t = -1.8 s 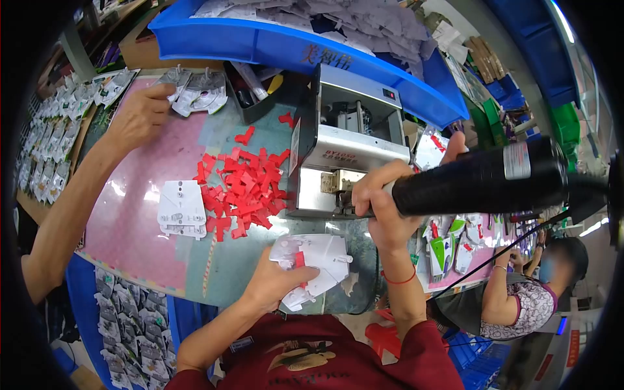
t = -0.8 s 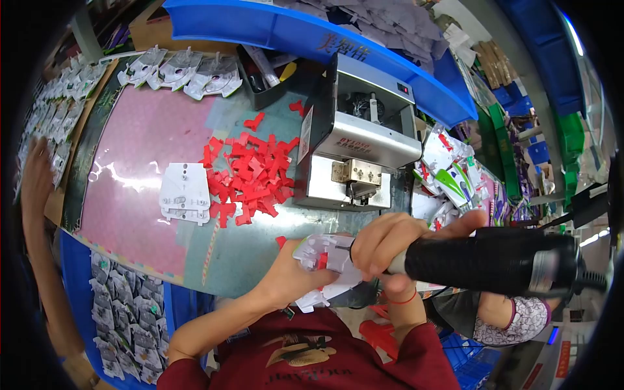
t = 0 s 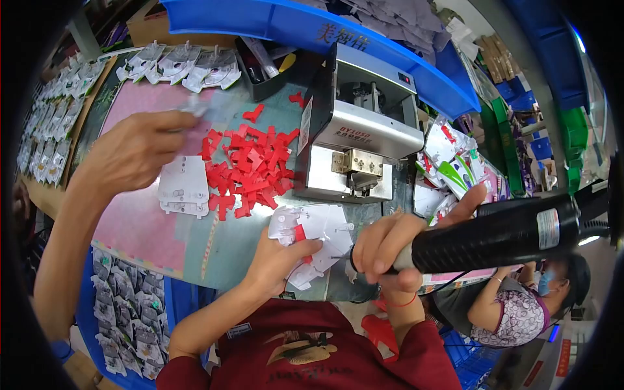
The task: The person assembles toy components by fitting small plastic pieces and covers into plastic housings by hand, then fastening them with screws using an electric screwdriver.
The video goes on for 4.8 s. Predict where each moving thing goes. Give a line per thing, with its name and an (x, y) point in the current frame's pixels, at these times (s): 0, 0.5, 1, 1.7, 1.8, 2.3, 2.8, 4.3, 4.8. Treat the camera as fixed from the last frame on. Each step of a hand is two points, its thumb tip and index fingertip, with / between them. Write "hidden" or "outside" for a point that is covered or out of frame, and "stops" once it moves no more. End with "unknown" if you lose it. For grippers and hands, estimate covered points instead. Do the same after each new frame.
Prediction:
black electric screwdriver: (487, 237) (465, 279) (463, 232) (441, 219) stops
white and green toy housing with cover: (312, 241) (315, 248) (314, 251) (378, 308) (389, 312) (500, 232) hidden hidden hidden
left hand: (320, 243)/(315, 220) (325, 253)/(319, 228) (322, 260)/(318, 231) (375, 312)/(403, 291) (384, 319)/(414, 298) (373, 309)/(383, 266) (249, 270)/(260, 258) (97, 252)/(98, 247) (88, 247)/(89, 245)
right hand: (398, 277)/(460, 188) (371, 322)/(411, 271) (434, 246)/(453, 204) (410, 297)/(409, 274) (422, 305)/(413, 289) (503, 247)/(501, 240) (514, 274)/(525, 267) (255, 305)/(233, 304) (249, 294)/(228, 296)

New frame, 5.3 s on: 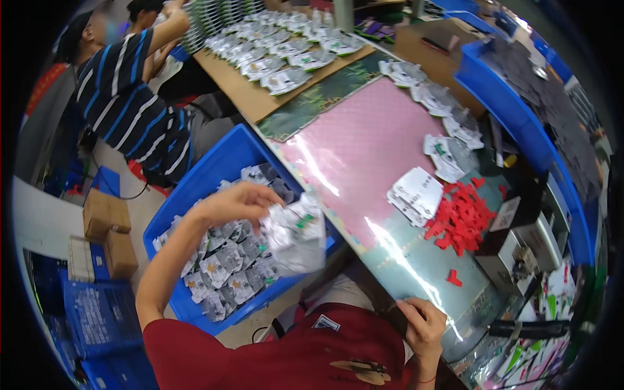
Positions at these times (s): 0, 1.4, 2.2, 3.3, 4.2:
white and clear toy housing with wired circuit board: (295, 234) (461, 307) (454, 311) (450, 315) (448, 309)
left hand: (267, 217)/(282, 209) (444, 339)/(457, 307) (444, 339)/(454, 321) (440, 342)/(452, 322) (438, 336)/(452, 316)
right hand: (411, 310)/(402, 302) (466, 323)/(480, 316) (432, 372)/(444, 366) (456, 337)/(469, 328) (476, 328)/(484, 310)

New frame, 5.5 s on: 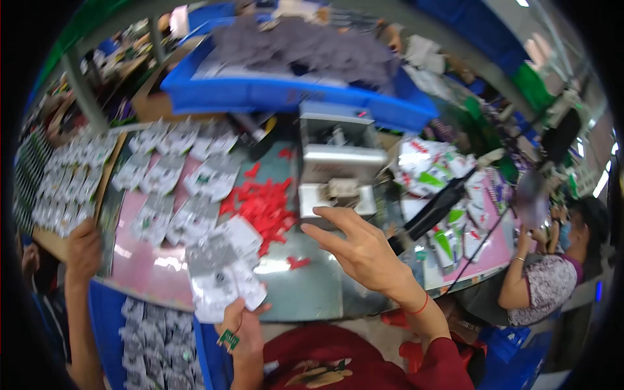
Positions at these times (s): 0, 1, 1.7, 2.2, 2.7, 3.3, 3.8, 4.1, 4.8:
white and clear toy housing with wired circuit board: (222, 278) (176, 233) (190, 175) (205, 136) (208, 125) (213, 130) (225, 118) (236, 153) (218, 172)
handful of red plastic pieces: hidden hidden (445, 27) (445, 27) (441, 23) (437, 3) outside outside (410, 150)
left hand: (237, 302)/(225, 275) (193, 272)/(198, 249) unknown
right hand: (337, 247)/(314, 227) outside unknown

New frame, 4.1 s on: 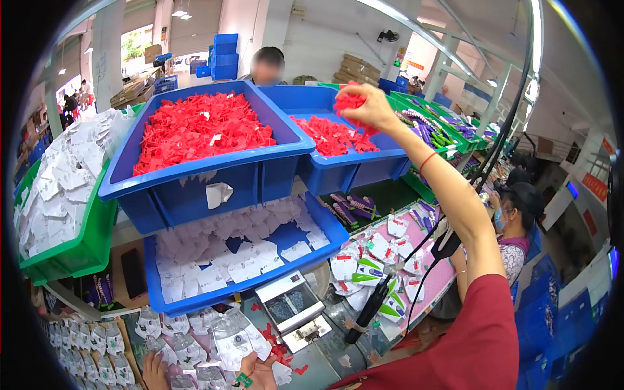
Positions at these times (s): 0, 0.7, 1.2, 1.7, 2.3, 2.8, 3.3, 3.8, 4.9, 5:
white and clear toy housing with wired circuit board: (238, 339) (247, 365) (287, 389) outside (298, 386) (302, 382) (312, 382) (322, 385) stops
handful of red plastic pieces: (352, 105) (334, 326) (327, 354) stops
red L-shaped plastic piece: hidden hidden hidden (345, 363) (345, 363) (346, 359) (350, 360) (336, 387) (327, 388) (327, 388)
left hand: (256, 367)/(256, 351) (263, 376)/(250, 364) outside/(289, 386) outside/(297, 389) outside/(302, 384) outside/(306, 380) outside/(311, 381) outside/(326, 387) outside/(324, 389) outside/(318, 388)
right hand: (343, 113)/(341, 97) (341, 342)/(325, 342) (339, 361)/(326, 367) (344, 350)/(329, 356) (353, 355)/(351, 353) (352, 360)/(352, 358) (355, 365)/(354, 361) (348, 388)/(345, 389) outside outside

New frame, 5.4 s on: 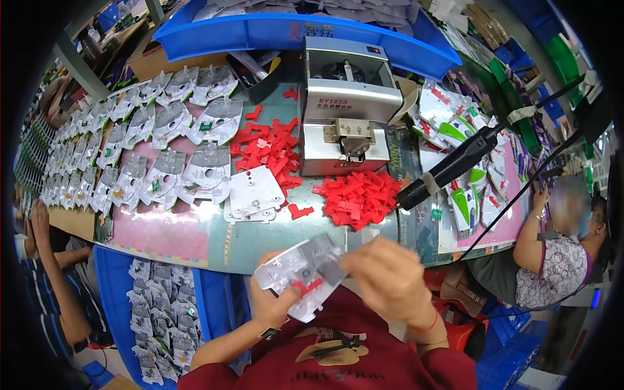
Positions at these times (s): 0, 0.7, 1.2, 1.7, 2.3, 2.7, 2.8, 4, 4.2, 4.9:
white and clear toy housing with wired circuit board: (303, 276) (299, 300) (320, 310) (321, 309) (308, 298) (299, 294) (298, 293) (333, 271) (334, 271) (341, 272)
red L-shaped plastic piece: (308, 288) (294, 311) (315, 322) (317, 320) (304, 308) (297, 306) (296, 305) (331, 284) (333, 285) (343, 288)
red L-shaped plastic piece: (300, 211) (298, 205) (311, 302) (315, 297) (302, 288) (304, 280) (303, 279) (327, 255) (329, 256) (349, 254)
white plastic cover plate: (255, 190) (255, 190) (255, 190) (255, 190) (255, 190) (255, 190) (251, 193) (367, 265) (366, 265) (379, 264)
left hand: (296, 289)/(288, 256) (284, 306)/(294, 281) (306, 313)/(318, 288) (306, 311)/(314, 291) (292, 298)/(304, 277) (285, 301)/(296, 273) (284, 300)/(294, 272) (323, 278)/(334, 249) (325, 278)/(334, 250) (335, 274)/(346, 246)
right hand: (354, 269)/(347, 259) (306, 217)/(297, 208) (314, 294)/(309, 291) (316, 292)/(315, 289) (289, 276)/(280, 273) (265, 186)/(258, 167) (264, 182)/(259, 165) (391, 248)/(390, 246) (397, 241)/(386, 237) (394, 258)/(392, 251)

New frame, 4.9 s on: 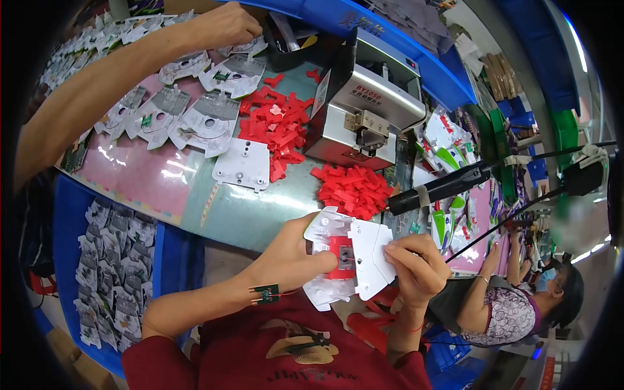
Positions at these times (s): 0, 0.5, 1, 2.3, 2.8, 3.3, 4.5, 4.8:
black electric screwdriver: (444, 187) (444, 187) (444, 187) (444, 187) (444, 187) (450, 172) (480, 194) (492, 209)
white and clear toy housing with wired circuit board: (338, 257) (336, 257) (332, 256) (330, 250) (320, 241) (306, 229) (306, 204) (312, 210)
red L-shaped plastic piece: (338, 243) (334, 242) (329, 242) (317, 243) (308, 230) (297, 221) (296, 196) (304, 198)
white plastic cover plate: (371, 257) (365, 257) (356, 257) (341, 249) (330, 242) (320, 228) (321, 203) (329, 212)
left hand: (333, 258)/(347, 232) (329, 260)/(343, 233) (325, 256)/(339, 231) (334, 256)/(333, 238) (330, 248)/(325, 214) (317, 236)/(316, 204) (318, 208)/(311, 186) (325, 214)/(322, 187)
right hand: (387, 254)/(391, 246) (382, 259)/(384, 249) (366, 270)/(367, 239) (339, 278)/(358, 224) (436, 208)/(456, 197) (419, 174)/(434, 167) (382, 194)/(381, 187) (395, 223)/(401, 207)

